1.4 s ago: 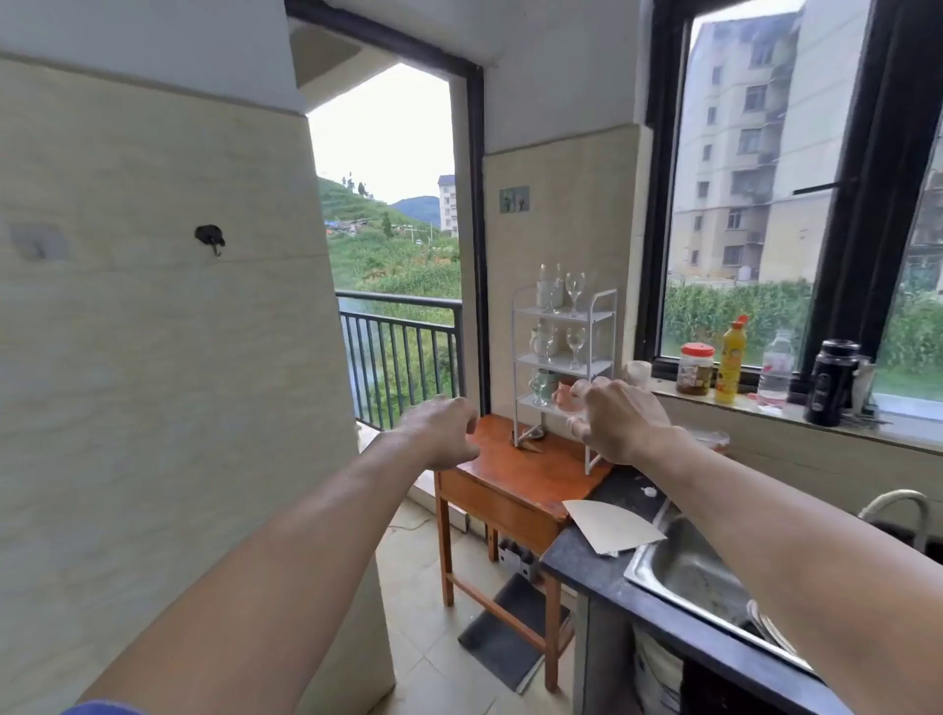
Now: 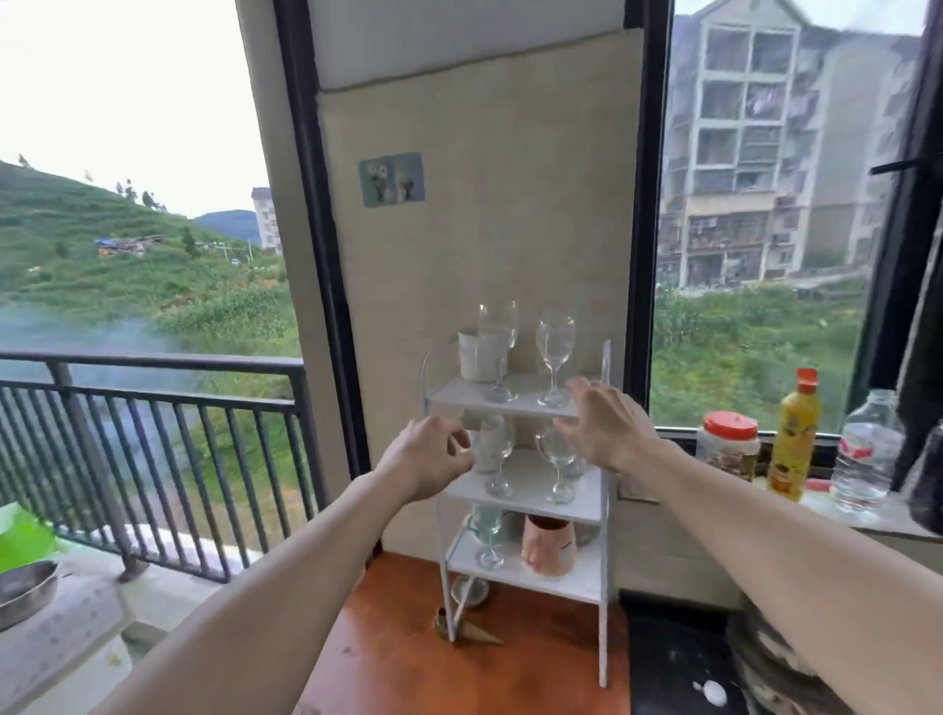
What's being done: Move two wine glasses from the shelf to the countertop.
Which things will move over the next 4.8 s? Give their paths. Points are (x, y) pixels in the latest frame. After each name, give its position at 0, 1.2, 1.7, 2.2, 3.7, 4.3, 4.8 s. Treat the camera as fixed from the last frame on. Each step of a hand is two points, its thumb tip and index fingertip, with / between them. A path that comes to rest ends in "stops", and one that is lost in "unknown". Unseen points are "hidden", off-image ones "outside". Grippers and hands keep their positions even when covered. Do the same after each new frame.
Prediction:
large wine glass: (500, 346) (484, 351) (648, 472) hidden hidden hidden hidden
medium wine glass: (554, 354) (572, 365) (805, 538) hidden hidden hidden hidden
left hand: (475, 455)/(468, 453) (494, 348)/(498, 350) (668, 474)/(680, 485) unknown
right hand: (556, 413)/(567, 385) (554, 389)/(561, 368) (774, 566)/(775, 525) unknown

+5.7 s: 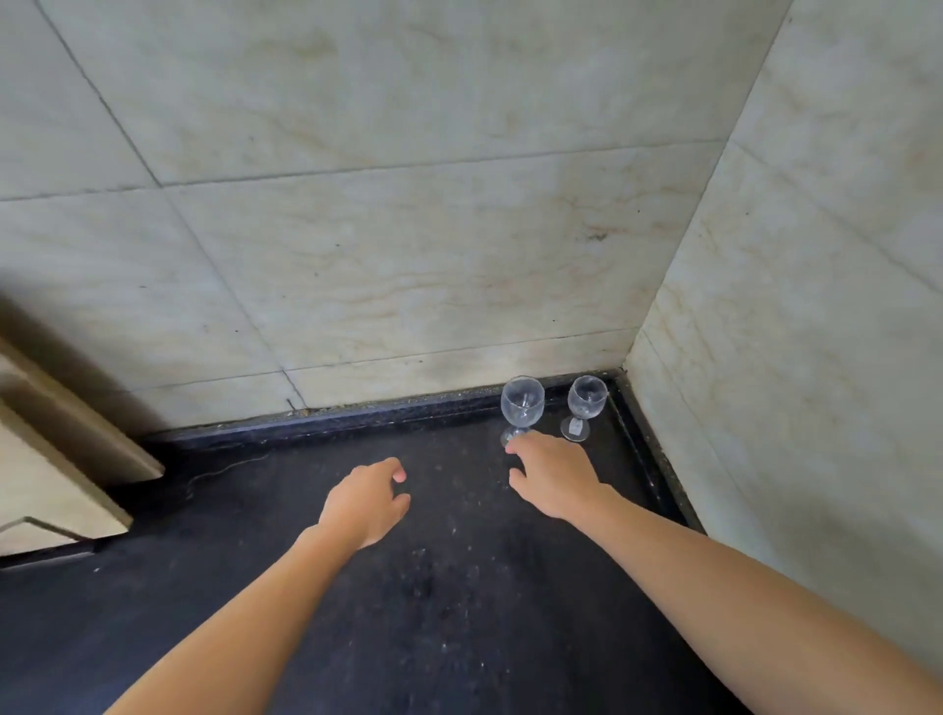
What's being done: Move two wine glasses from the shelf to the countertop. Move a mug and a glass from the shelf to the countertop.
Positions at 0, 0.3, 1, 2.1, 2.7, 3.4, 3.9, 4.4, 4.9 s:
left hand: (403, 488)/(401, 475) (218, 620)/(211, 593) unknown
right hand: (511, 464)/(510, 445) (343, 515)/(337, 487) unknown

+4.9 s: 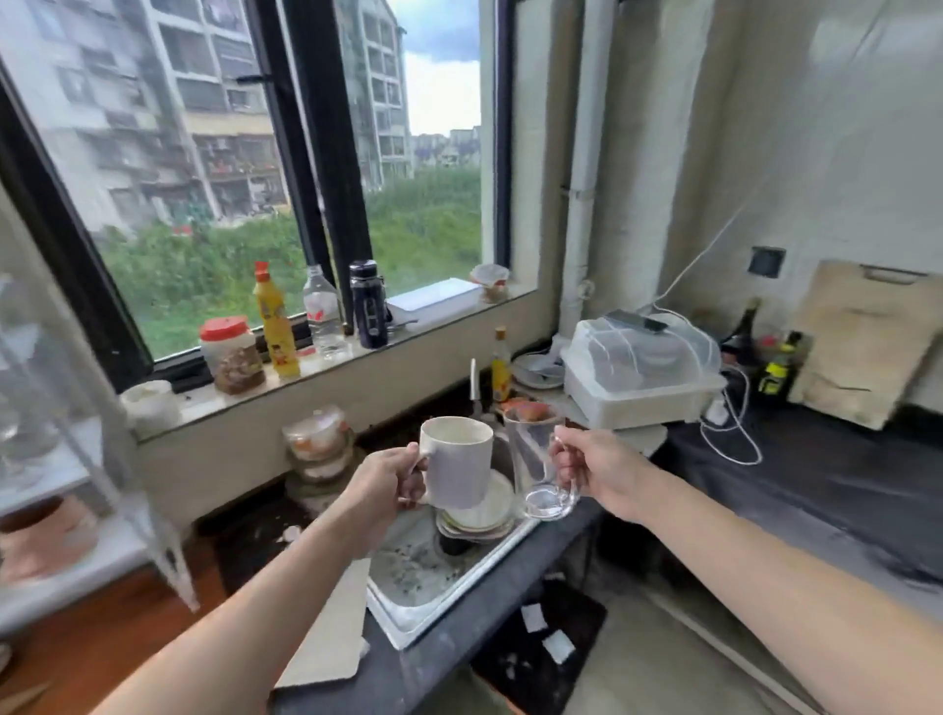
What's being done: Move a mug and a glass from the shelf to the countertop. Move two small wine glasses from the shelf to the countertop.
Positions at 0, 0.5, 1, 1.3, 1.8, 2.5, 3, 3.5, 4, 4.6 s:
white ceramic mug: (455, 461) (783, 460) outside outside outside outside outside stops
smooth clear glass mug: (539, 463) (871, 501) outside outside outside outside outside stops
left hand: (415, 449)/(425, 470) (750, 438)/(759, 453) outside outside outside outside outside outside outside (807, 675)/(798, 681)
right hand: (555, 434)/(554, 447) (906, 475)/(902, 486) outside outside outside outside outside outside outside (836, 587)/(789, 565)

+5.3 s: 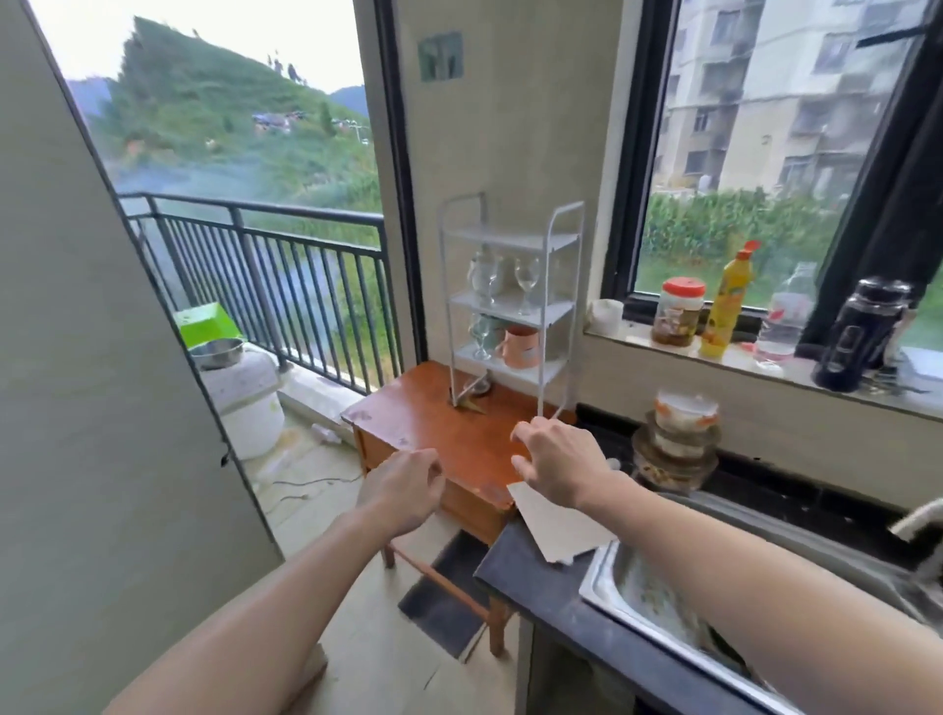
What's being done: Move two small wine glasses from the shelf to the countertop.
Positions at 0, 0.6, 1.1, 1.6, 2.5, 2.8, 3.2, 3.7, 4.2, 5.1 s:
small wine glass: (491, 283) (491, 283) (491, 283) (489, 279) (499, 365) (581, 451) outside hidden hidden hidden
small wine glass: (528, 284) (528, 284) (528, 284) (523, 284) (535, 383) (613, 521) outside hidden hidden hidden
left hand: (441, 471)/(440, 475) (410, 344)/(414, 349) (466, 288)/(462, 282) (494, 267)/(488, 266) (506, 355)/(519, 370) (603, 452)/(611, 465) outside unknown
right hand: (509, 451)/(516, 438) (474, 335)/(480, 324) (498, 292)/(527, 278) (511, 271)/(540, 269) (541, 372)/(569, 388) (642, 515)/(663, 535) outside unknown

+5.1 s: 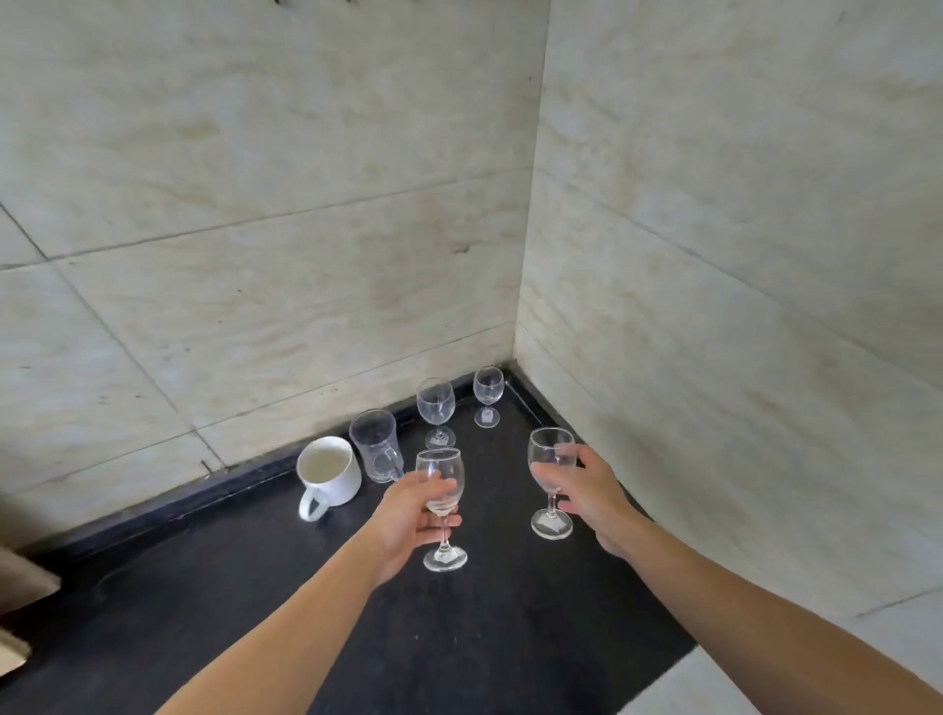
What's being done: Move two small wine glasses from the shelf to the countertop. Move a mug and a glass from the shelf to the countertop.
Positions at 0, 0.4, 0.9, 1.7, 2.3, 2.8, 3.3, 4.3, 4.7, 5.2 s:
small wine glass: (442, 504) (461, 441) stops
small wine glass: (551, 476) (523, 418) (507, 417) stops
left hand: (458, 487)/(452, 483) (477, 446)/(459, 425) (483, 451)/(461, 427) outside unknown
right hand: (532, 468)/(548, 452) (507, 427)/(524, 402) (498, 434)/(511, 408) outside unknown

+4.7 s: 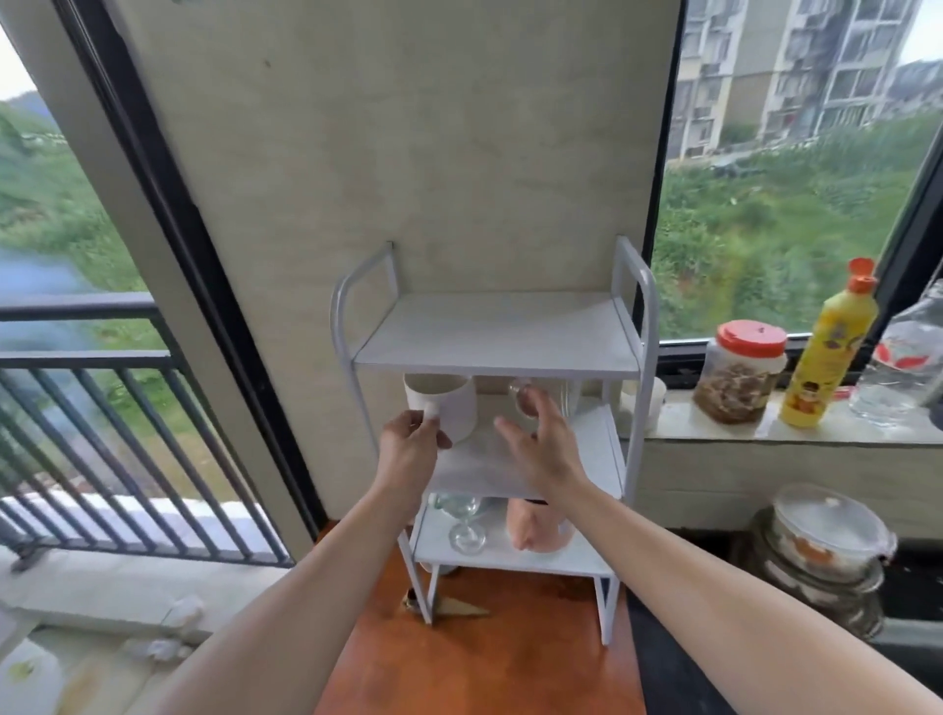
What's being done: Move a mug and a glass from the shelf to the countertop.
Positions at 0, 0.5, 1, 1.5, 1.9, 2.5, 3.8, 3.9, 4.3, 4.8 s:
white ceramic mug: (441, 407) (431, 471) outside hidden hidden hidden hidden hidden hidden hidden
ribbed clear glass mug: (550, 404) (512, 470) outside hidden hidden hidden hidden hidden hidden hidden
left hand: (431, 414)/(442, 429) (395, 480)/(411, 498) outside unknown
right hand: (498, 416)/(513, 392) (540, 459)/(531, 502) outside unknown

